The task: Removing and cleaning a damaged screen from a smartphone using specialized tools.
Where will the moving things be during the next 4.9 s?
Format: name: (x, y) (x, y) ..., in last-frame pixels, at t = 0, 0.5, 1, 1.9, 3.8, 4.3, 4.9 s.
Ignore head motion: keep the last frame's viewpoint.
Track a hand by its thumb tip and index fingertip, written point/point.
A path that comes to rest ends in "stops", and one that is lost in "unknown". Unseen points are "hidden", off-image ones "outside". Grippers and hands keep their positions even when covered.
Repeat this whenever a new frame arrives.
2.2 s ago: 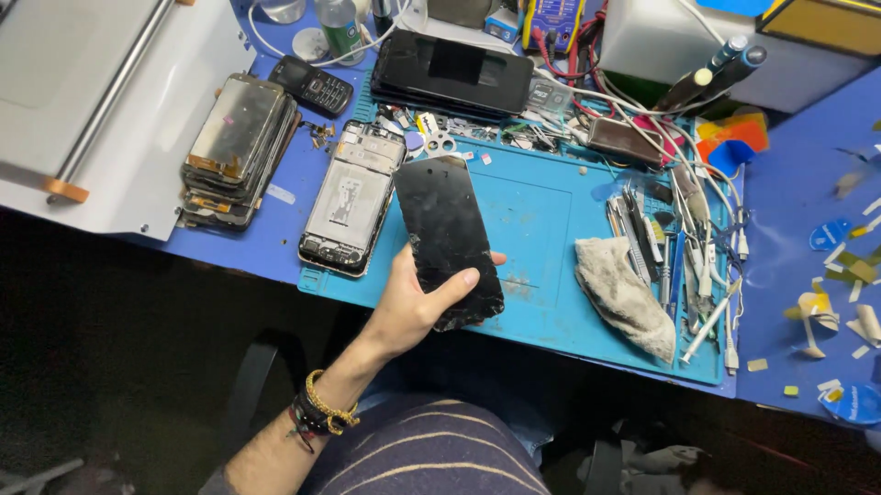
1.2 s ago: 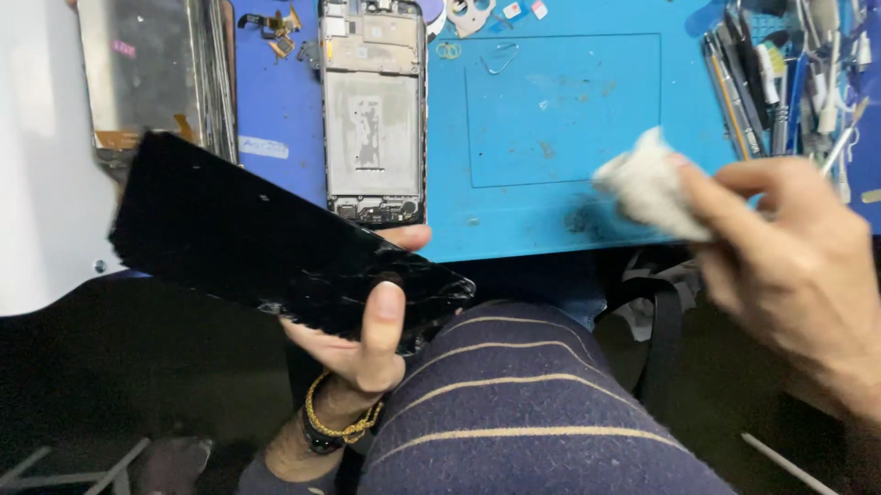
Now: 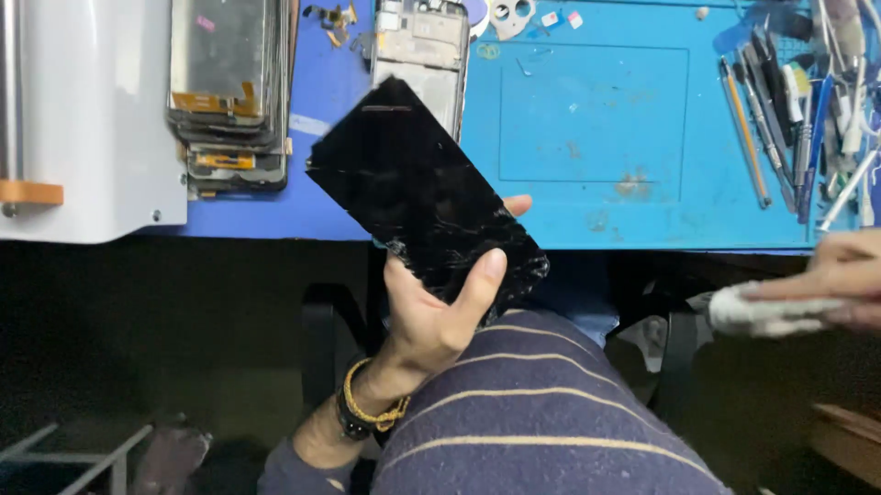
cracked black phone screen: (424, 199) (444, 216) (360, 188) (436, 211) (638, 209) (587, 191) (584, 181)
dirty white cloth: (771, 311) (852, 390) (731, 330) (799, 393) (794, 161) stops
left hand: (496, 261)/(502, 218) (501, 253)/(502, 217) (440, 228)/(412, 178) (488, 247)/(467, 182) (650, 240)/(682, 178) (585, 217)/(639, 170) (592, 203)/(630, 160)
right hand: (807, 308)/(761, 292) (768, 243)/(720, 217) (763, 220)/(696, 186) (773, 346)/(735, 334) (732, 164)/(725, 161) unknown

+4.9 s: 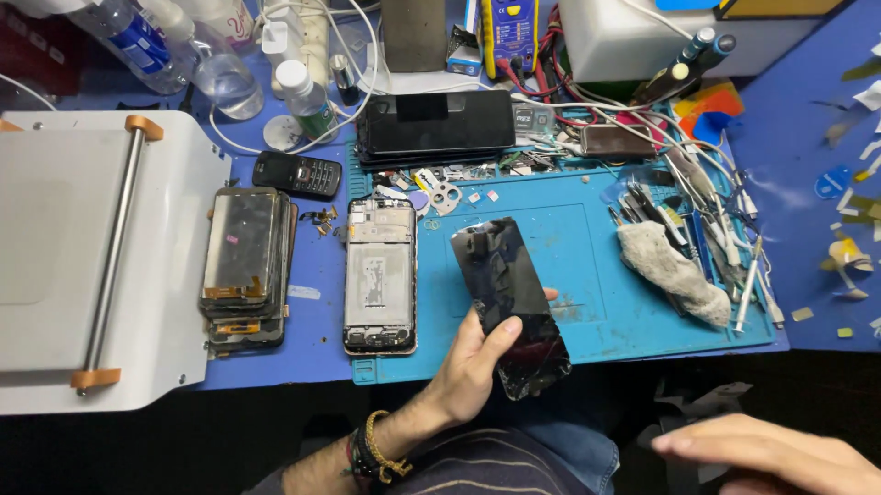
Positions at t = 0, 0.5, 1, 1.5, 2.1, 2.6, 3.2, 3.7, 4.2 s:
cracked black phone screen: (509, 307) (508, 298) (480, 296) (487, 292) (495, 277) (611, 218) (576, 237) (582, 275) (548, 290)
left hand: (514, 321)/(539, 290) (505, 303)/(527, 271) (504, 309)/(509, 271) (505, 307)/(509, 267) (510, 337)/(522, 283) (505, 330)/(515, 305) (533, 275)/(525, 225) (528, 306)/(534, 277) (525, 326)/(533, 300)
right hand: (744, 486)/(696, 442) outside/(686, 492) unknown

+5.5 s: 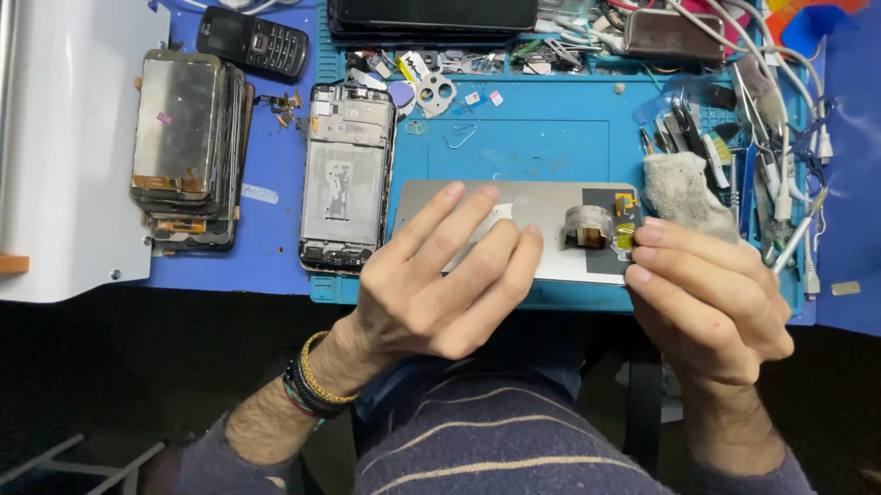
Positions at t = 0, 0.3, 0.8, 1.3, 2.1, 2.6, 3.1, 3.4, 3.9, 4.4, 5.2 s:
cracked black phone screen: (515, 231) (520, 225) (547, 200) (528, 212) (520, 216) (531, 234) (539, 257) (530, 247) (561, 234) (562, 240) (538, 252)
left hand: (503, 260)/(527, 228) (540, 251)/(555, 211) (547, 330)/(563, 294) (566, 240)/(566, 238) (472, 206)/(486, 193) (490, 244)/(501, 219) (505, 259)/(507, 197) (500, 245)/(499, 207) (501, 271)/(518, 267) (496, 270)/(514, 264) (499, 249)/(493, 211)
right hand: (620, 255)/(635, 268) (609, 256)/(624, 270) (636, 232)/(642, 249) (613, 259)/(629, 267) (628, 247)/(636, 274) (561, 261)/(558, 238) (563, 256)/(561, 218) (581, 240)/(580, 204) (648, 226)/(708, 203) (629, 239)/(681, 212) (554, 263)/(571, 220)

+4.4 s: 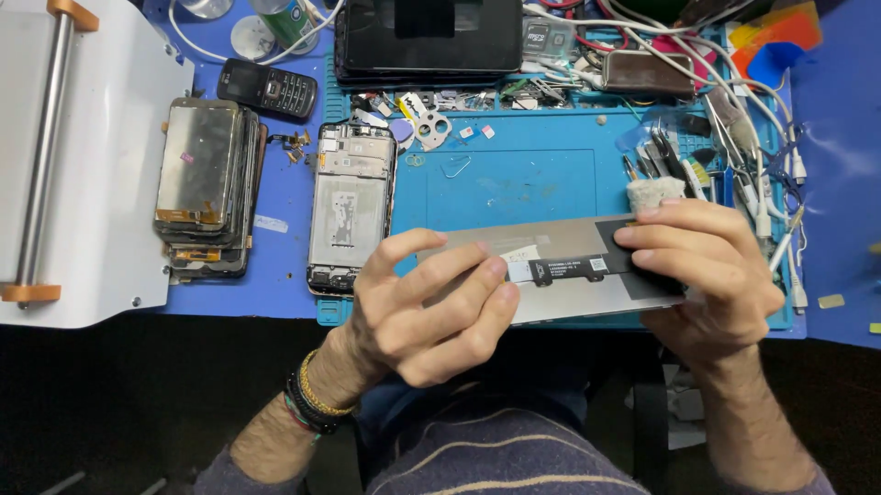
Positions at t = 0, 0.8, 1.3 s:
cracked black phone screen: (551, 269) (533, 282) (524, 276)
left hand: (491, 298)/(507, 292) (496, 279)/(489, 244) (492, 278)/(491, 237)
right hand: (613, 267)/(656, 243) (548, 292)/(563, 251) (549, 289)/(560, 225)

